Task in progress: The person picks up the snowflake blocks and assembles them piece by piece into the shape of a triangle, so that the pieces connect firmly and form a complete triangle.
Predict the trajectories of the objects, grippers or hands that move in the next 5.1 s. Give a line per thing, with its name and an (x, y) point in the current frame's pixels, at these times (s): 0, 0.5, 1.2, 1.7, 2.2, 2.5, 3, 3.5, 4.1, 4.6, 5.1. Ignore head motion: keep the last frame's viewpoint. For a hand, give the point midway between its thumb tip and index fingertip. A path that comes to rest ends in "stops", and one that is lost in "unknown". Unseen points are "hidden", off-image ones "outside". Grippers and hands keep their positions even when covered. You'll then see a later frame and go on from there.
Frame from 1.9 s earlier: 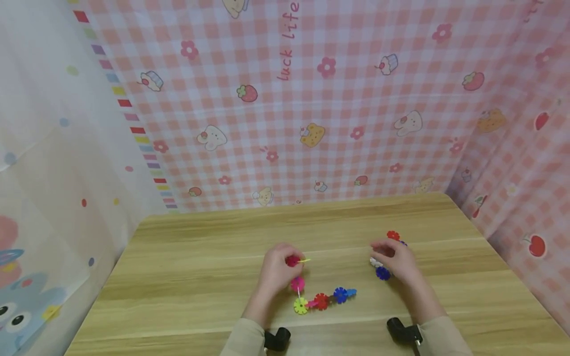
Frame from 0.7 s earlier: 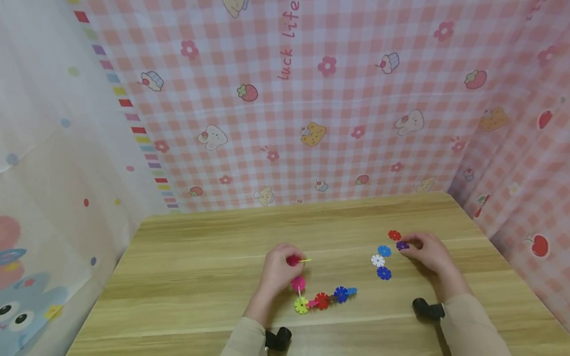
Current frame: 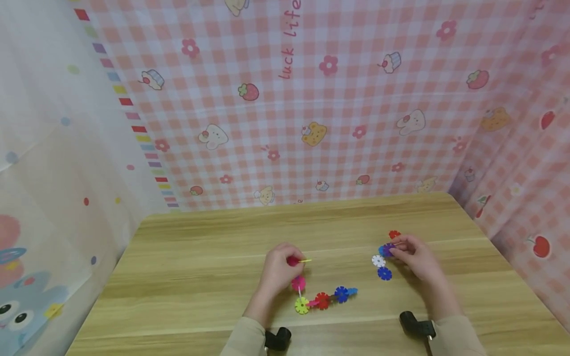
purple snowflake block: (389, 250) (336, 259) (316, 261) (314, 260) (313, 260) (312, 260) (311, 262) stops
right hand: (384, 243) (335, 252) (315, 253) (311, 252) (312, 252) (310, 253) (311, 253) (342, 241) (387, 229) (387, 232) (389, 237)

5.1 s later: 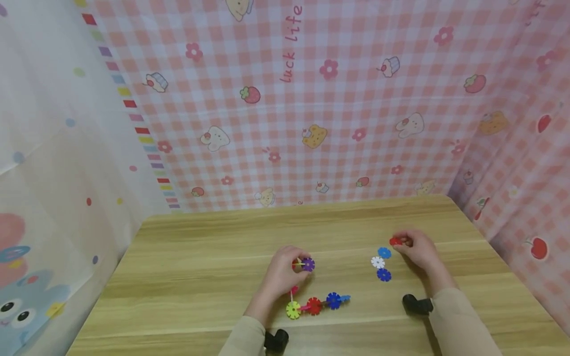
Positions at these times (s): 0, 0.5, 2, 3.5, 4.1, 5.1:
red snowflake block: (396, 240) (398, 246) (320, 262) (312, 260) stops
light blue snowflake block: (384, 253) (384, 253) (384, 253) hidden (384, 253) (372, 252)
right hand: (388, 238) (393, 239) (319, 259) (350, 247) (376, 246) (368, 245)

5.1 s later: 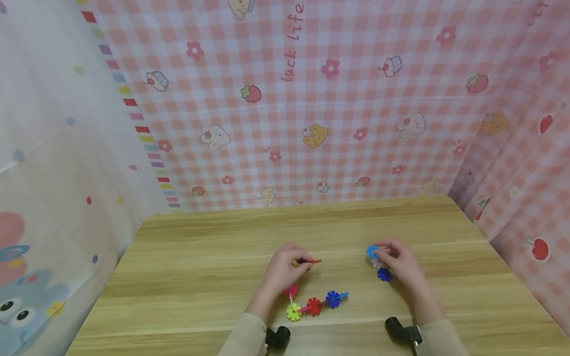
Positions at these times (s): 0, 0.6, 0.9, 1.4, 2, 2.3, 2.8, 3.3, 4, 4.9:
light blue snowflake block: (373, 252) (330, 262) (327, 264) (324, 262) (319, 263) stops
white snowflake block: (377, 263) (377, 263) (377, 263) (377, 263) (377, 263) (377, 263) (379, 261) (366, 260) (331, 263) (330, 265)
right hand: (369, 245) (327, 254) (324, 256) (323, 255) (344, 253) (369, 254) (371, 257) (363, 254) (331, 260) (328, 262)

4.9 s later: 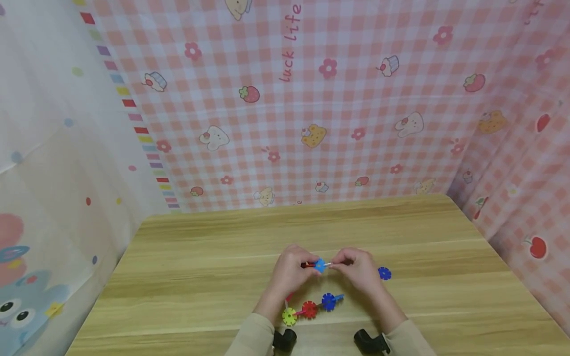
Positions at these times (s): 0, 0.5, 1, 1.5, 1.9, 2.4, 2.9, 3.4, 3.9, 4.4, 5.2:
multicolored snowflake block chain: (289, 315) (291, 314) (296, 318) (297, 319) (296, 319) (297, 320) (296, 320) (296, 321) (297, 320) (301, 318) (304, 318)
purple snowflake block: (304, 265) hidden hidden hidden hidden hidden hidden hidden hidden hidden (287, 276)
light blue snowflake block: (321, 266) (321, 265) (318, 260) (312, 260) (310, 259) (309, 259) (309, 261) (311, 266) (311, 267) (311, 264) (298, 262)
white snowflake block: (329, 264) (327, 264) (327, 258) (319, 257) (317, 256) (316, 256) (316, 257) (317, 258) (318, 258) (316, 254) (303, 251)
dark blue snowflake block: (384, 273) (384, 273) (384, 273) (384, 273) (384, 273) (385, 274) (366, 268) (332, 254) (328, 255) (325, 251) (308, 245)
left hand: (318, 261) (318, 261) (318, 257) (315, 258) (313, 256) (313, 256) (313, 257) (313, 257) (314, 257) (312, 253) (298, 245)
right hand: (327, 261) (325, 262) (327, 253) (352, 250) (374, 261) (376, 269) (361, 258) (330, 247) (325, 247) (323, 242) (329, 276)

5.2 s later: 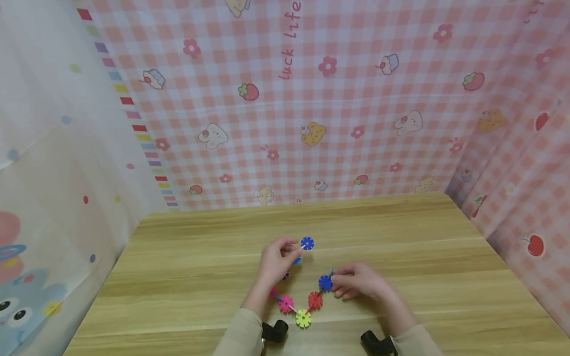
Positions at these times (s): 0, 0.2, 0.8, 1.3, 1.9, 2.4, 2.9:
multicolored snowflake block chain: (304, 316) (309, 315) (315, 313) (316, 314) (319, 311) (325, 308) (323, 296)
purple snowflake block: (286, 275) (287, 277) (289, 281) (291, 283) (295, 283) (299, 283) (291, 276)
left hand: (298, 244) (299, 243) (304, 241) (308, 241) (311, 241) (310, 241) (299, 236)
right hand: (328, 275) (324, 268) (310, 255) (310, 255) (312, 253) (314, 251) (315, 266)

